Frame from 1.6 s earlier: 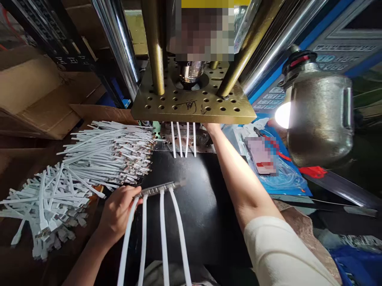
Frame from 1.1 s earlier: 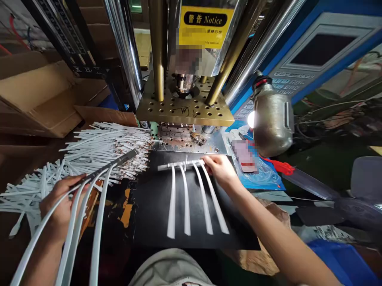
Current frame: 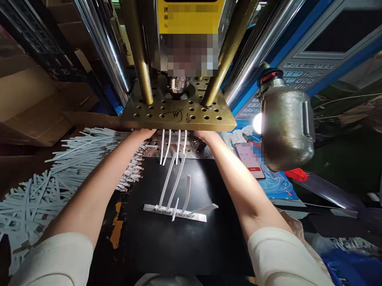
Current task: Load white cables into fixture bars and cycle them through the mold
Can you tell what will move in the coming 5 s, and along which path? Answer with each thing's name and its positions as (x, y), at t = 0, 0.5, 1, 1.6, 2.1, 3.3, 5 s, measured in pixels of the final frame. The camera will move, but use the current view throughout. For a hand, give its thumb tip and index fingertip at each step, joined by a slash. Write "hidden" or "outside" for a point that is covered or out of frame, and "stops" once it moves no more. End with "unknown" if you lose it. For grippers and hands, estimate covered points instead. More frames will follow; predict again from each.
metal fixture bar: (175, 212) (175, 212) (175, 212) (175, 212) (175, 212) (175, 212) (174, 224)
set of four white cables: (180, 189) (180, 189) (180, 189) (180, 189) (180, 189) (180, 189) (156, 208)
left hand: (162, 125)/(167, 114) (155, 131)/(166, 125) (153, 168)/(161, 154) (105, 252)/(125, 226) (114, 250)/(125, 226) (140, 246)/(140, 213) (180, 236)/(176, 223)
right hand: (194, 117)/(190, 112) (186, 127)/(181, 125) (200, 172)/(195, 163) (235, 255)/(218, 241) (234, 255)/(218, 238) (209, 257)/(206, 227) (175, 226)/(170, 228)

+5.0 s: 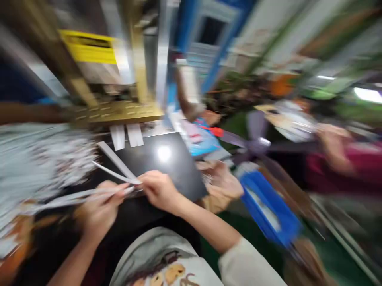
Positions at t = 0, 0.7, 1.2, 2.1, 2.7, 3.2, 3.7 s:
metal fixture bar: (135, 188) (104, 204) (104, 204) (128, 195) (112, 200) (112, 200) (119, 194)
set of four white cables: (110, 175) outside hidden hidden hidden hidden hidden
white cable: hidden hidden hidden (98, 231) (121, 224) stops
white cable: hidden hidden hidden (153, 235) (139, 233) stops
white cable: hidden hidden hidden hidden hidden (95, 176) (183, 216)
left hand: (138, 189)/(136, 186) outside (36, 194)/(43, 195) (125, 198)/(128, 198) (74, 197)/(82, 197) (10, 198)/(13, 199) (70, 190)/(70, 185)
right hand: (137, 189)/(132, 193) (69, 182)/(68, 183) (65, 185)/(68, 186) (142, 194)/(139, 196) (119, 177)/(113, 184) (126, 170)/(124, 172) (150, 190)/(146, 192)

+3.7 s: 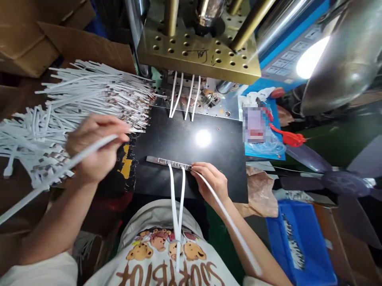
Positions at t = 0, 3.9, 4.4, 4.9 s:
metal fixture bar: (173, 164) (141, 104) hidden hidden
white cable: (174, 203) (103, 163) (181, 96) (180, 93)
white cable: (181, 208) (141, 162) hidden hidden
white cable: (228, 217) (145, 168) hidden hidden
white cable: (63, 171) (81, 162) (172, 97) (172, 93)
left hand: (135, 141)/(138, 137) (115, 108)/(123, 98) (168, 68)/(174, 62) (169, 76)/(176, 70)
right hand: (194, 171)/(189, 171) (199, 109)/(188, 103) (210, 64)/(204, 61) (203, 74)/(195, 74)

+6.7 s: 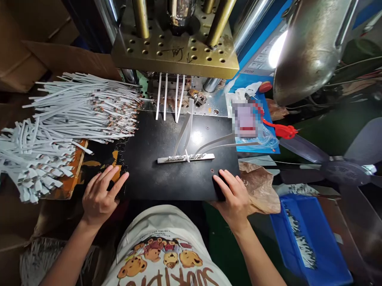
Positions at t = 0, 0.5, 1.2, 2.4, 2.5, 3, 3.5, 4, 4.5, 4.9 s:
metal fixture bar: (186, 158) (186, 158) (186, 158) (167, 160) (168, 166) (166, 163) (172, 165) (146, 171) stops
set of four white cables: (191, 137) (191, 137) (191, 137) (158, 203) (155, 211) (166, 207) (169, 186) (92, 129) outside hidden
white plastic runner: (187, 156) (187, 156) (187, 156) (160, 148) (179, 132) hidden hidden hidden hidden hidden
left hand: (111, 187)/(129, 173) (121, 186)/(129, 172) (137, 192)/(141, 171) (140, 163)/(138, 170) (140, 163)/(140, 169) (145, 169)/(152, 156) (152, 168)/(161, 164) (114, 149)/(127, 151) (5, 146)/outside (104, 142)/(111, 147)
right hand: (219, 188)/(214, 176) (219, 186)/(214, 175) (210, 195)/(211, 174) (164, 130)/(164, 134) (176, 120)/(177, 122) (272, 178)/(269, 173) (177, 160)/(172, 162) (128, 153)/(133, 158) (138, 137)/(140, 141) (162, 159)/(161, 162)

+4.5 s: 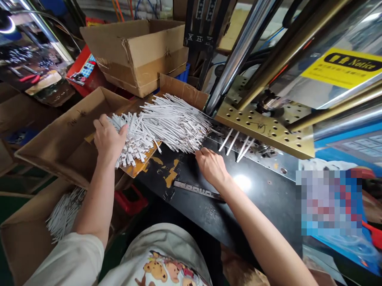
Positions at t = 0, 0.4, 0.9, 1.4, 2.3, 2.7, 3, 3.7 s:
white cable: hidden (250, 183) (216, 239) (209, 239) (211, 236) stops
white cable: hidden hidden hidden (196, 223) (205, 224) stops
white cable: hidden hidden hidden hidden (201, 151) (219, 159) (310, 219) (252, 254)
white cable: hidden hidden hidden hidden hidden hidden (193, 152) (153, 206)
left hand: (129, 124)/(118, 121) (176, 149)/(177, 154) (209, 156)/(217, 148) (197, 188)/(200, 190) (180, 144)/(179, 148) (191, 144)/(188, 145) (210, 119)/(216, 118) (189, 183)/(193, 184)
right hand: (201, 157)/(199, 161) (221, 189)/(217, 191) (212, 197)/(206, 195) (212, 196)/(205, 195) (215, 161)/(212, 162) (243, 174)/(240, 180) (233, 195)/(228, 195) (217, 197)/(212, 197)

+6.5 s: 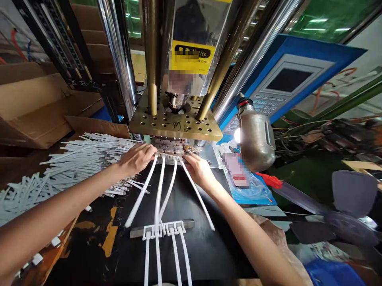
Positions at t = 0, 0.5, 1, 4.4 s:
white cable: (169, 191) (171, 155) stops
white cable: (159, 191) (163, 155) (163, 155) (166, 157)
white cable: (198, 195) (181, 156) stops
white cable: (142, 193) (156, 155) (158, 155) (161, 156)
right hand: (186, 161)/(181, 155) (189, 127)/(186, 123) (180, 136)/(177, 133) unknown

